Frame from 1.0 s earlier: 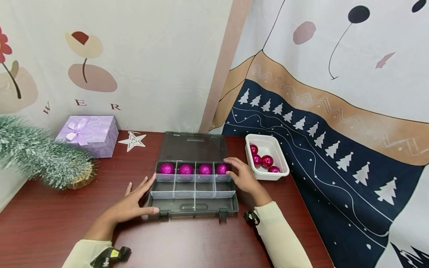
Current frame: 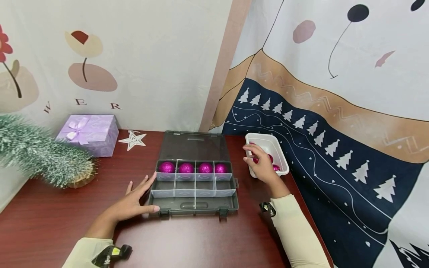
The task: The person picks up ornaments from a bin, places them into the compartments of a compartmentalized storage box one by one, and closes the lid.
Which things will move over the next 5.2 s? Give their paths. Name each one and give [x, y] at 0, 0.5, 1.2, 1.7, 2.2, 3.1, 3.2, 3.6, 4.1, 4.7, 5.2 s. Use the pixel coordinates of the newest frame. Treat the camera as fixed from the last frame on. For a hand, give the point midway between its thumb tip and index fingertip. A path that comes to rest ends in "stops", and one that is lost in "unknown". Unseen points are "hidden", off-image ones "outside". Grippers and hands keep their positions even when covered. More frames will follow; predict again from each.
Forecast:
shiny magenta ball ornament: [255, 159] [255, 159] [255, 159] [256, 158] [257, 157] [262, 150] [263, 149] [263, 147] [257, 145] [241, 152] [233, 154]
right hand: [238, 154] [253, 149] [253, 152] [251, 156] [249, 158] [258, 147] [258, 146] [255, 145] [250, 143] [235, 151] [226, 155]

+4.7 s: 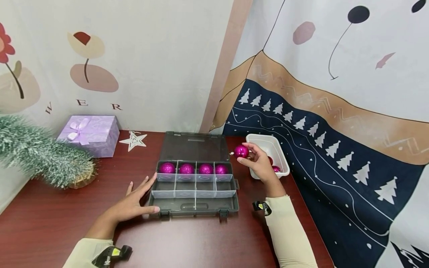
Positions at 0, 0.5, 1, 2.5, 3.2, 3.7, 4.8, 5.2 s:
shiny magenta ball ornament: [241, 153] [233, 155] [223, 157] [174, 167] [167, 174] [165, 180] [164, 184] [165, 184]
right hand: [235, 151] [226, 156] [216, 158] [167, 169] [159, 177] [158, 181] [158, 180] [167, 171]

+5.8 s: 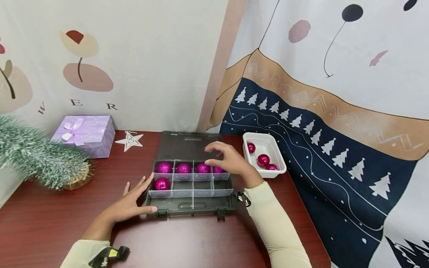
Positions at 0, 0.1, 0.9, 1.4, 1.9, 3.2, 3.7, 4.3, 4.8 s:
shiny crimson-pink ball ornament: [263, 160] [263, 160] [263, 161] [263, 161] [263, 161] [262, 157] [263, 151] [253, 151] [238, 155]
right hand: [199, 158] [205, 156] [245, 153] [256, 151] [256, 152] [255, 155] [258, 148] [248, 148] [229, 155]

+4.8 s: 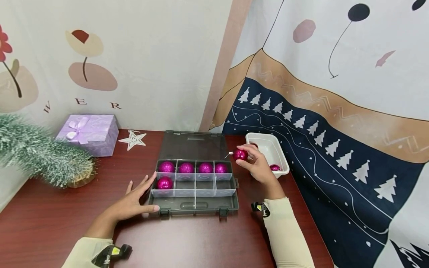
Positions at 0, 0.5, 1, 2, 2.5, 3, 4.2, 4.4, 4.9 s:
shiny crimson-pink ball ornament: [241, 155] [220, 161] [201, 167] [187, 177] [186, 180] [186, 181] stops
right hand: [232, 155] [211, 161] [193, 167] [179, 177] [178, 180] stops

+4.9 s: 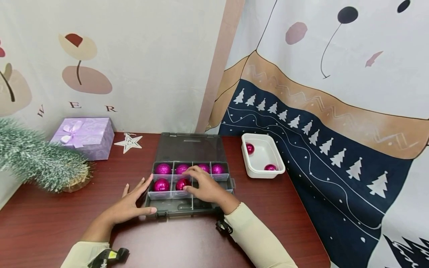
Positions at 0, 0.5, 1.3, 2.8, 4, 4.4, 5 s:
right hand: [176, 182] [187, 174] [226, 157] [245, 146] [244, 148] [246, 148] [251, 141]

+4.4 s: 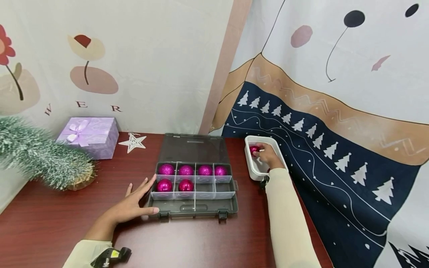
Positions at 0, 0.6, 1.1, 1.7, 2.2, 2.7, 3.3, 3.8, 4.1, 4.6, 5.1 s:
shiny crimson-pink ball ornament: [255, 150] [259, 146] [260, 145] [255, 148] [244, 153] [231, 158] [217, 168] [209, 176] [208, 177] [207, 181] [206, 182]
right hand: [249, 150] [254, 143] [253, 143] [248, 146] [236, 150] [225, 157] [210, 169] [202, 176] [200, 178] [200, 182] [199, 183]

